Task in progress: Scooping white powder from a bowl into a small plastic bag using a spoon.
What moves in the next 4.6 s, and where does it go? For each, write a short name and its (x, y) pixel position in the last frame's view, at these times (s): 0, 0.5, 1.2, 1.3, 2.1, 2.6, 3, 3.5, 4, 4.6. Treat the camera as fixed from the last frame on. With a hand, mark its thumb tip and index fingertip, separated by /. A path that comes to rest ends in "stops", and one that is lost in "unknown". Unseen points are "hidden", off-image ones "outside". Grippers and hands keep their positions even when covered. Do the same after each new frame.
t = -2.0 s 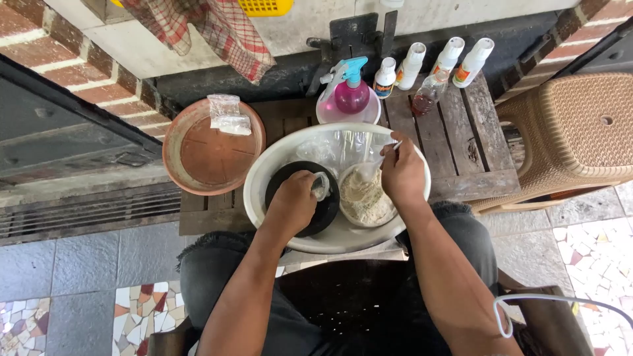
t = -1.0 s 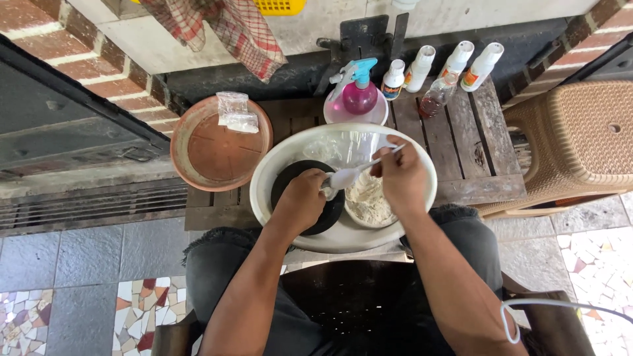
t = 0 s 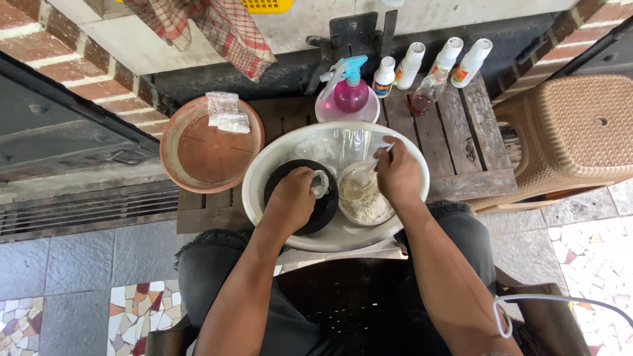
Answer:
white plastic spoon: (373, 166) (376, 162) (377, 162) (379, 162) (348, 167) (373, 163) (383, 161) (368, 166) (375, 162) (367, 165)
right hand: (384, 153)/(383, 142) (390, 149)/(391, 136) (391, 147)/(393, 135) (395, 144)/(397, 132) (367, 156)/(368, 140) (387, 151)/(386, 140) (399, 149)/(397, 138) (380, 156)/(377, 146) (388, 152)/(385, 142) (375, 155)/(371, 147)

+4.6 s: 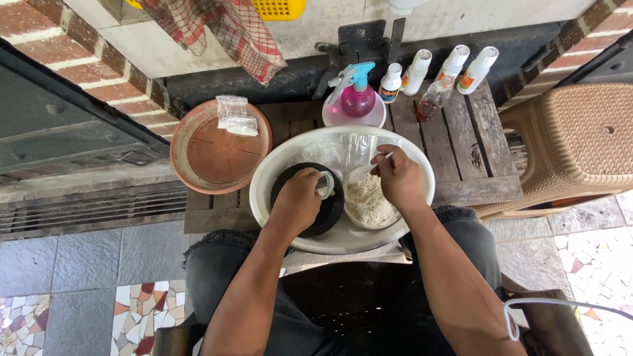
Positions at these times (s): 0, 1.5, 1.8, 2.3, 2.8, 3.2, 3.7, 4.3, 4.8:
white plastic spoon: (373, 169) (383, 165) (381, 166) (383, 165) (381, 165) (378, 170) (380, 169) (390, 163) (348, 178)
right hand: (381, 160)/(378, 152) (398, 153)/(395, 142) (394, 154)/(392, 144) (397, 155)/(397, 141) (394, 156)/(394, 142) (392, 161)/(391, 145) (393, 156)/(394, 143) (414, 148)/(413, 138) (359, 170)/(357, 156)

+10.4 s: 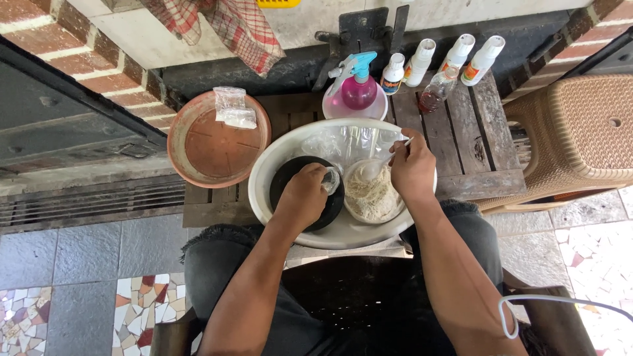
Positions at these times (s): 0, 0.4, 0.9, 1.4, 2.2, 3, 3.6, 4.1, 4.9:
white plastic spoon: (385, 159) (382, 162) (387, 159) (346, 174) (384, 162) (385, 162) (390, 158) (345, 173) (381, 161)
right hand: (404, 143)/(405, 131) (395, 147)/(398, 135) (414, 143)/(415, 131) (352, 167)/(350, 154) (396, 150)/(399, 137) (398, 147)/(402, 135) (417, 141)/(418, 130) (351, 169)/(349, 155) (397, 147)/(399, 136)

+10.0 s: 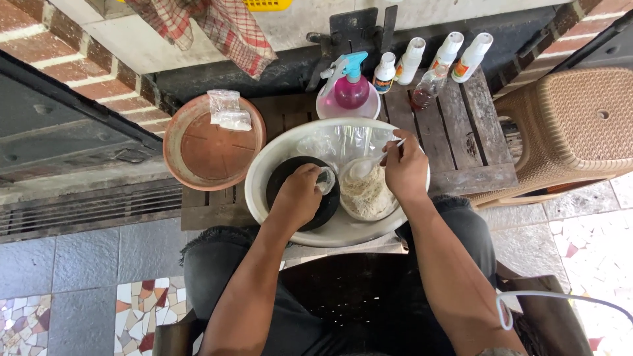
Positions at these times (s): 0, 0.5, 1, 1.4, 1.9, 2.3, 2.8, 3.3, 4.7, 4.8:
white plastic spoon: (379, 158) (374, 162) (377, 159) (373, 160) (375, 160) (379, 158) (381, 155) (379, 157) (371, 157) (356, 162)
right hand: (396, 145)/(395, 133) (388, 151)/(388, 140) (392, 147)/(395, 136) (384, 148)/(384, 139) (390, 146)/(390, 138) (396, 143)/(395, 133) (397, 142)/(398, 129) (393, 144)/(394, 133) (393, 142)/(395, 131) (376, 151)/(377, 137)

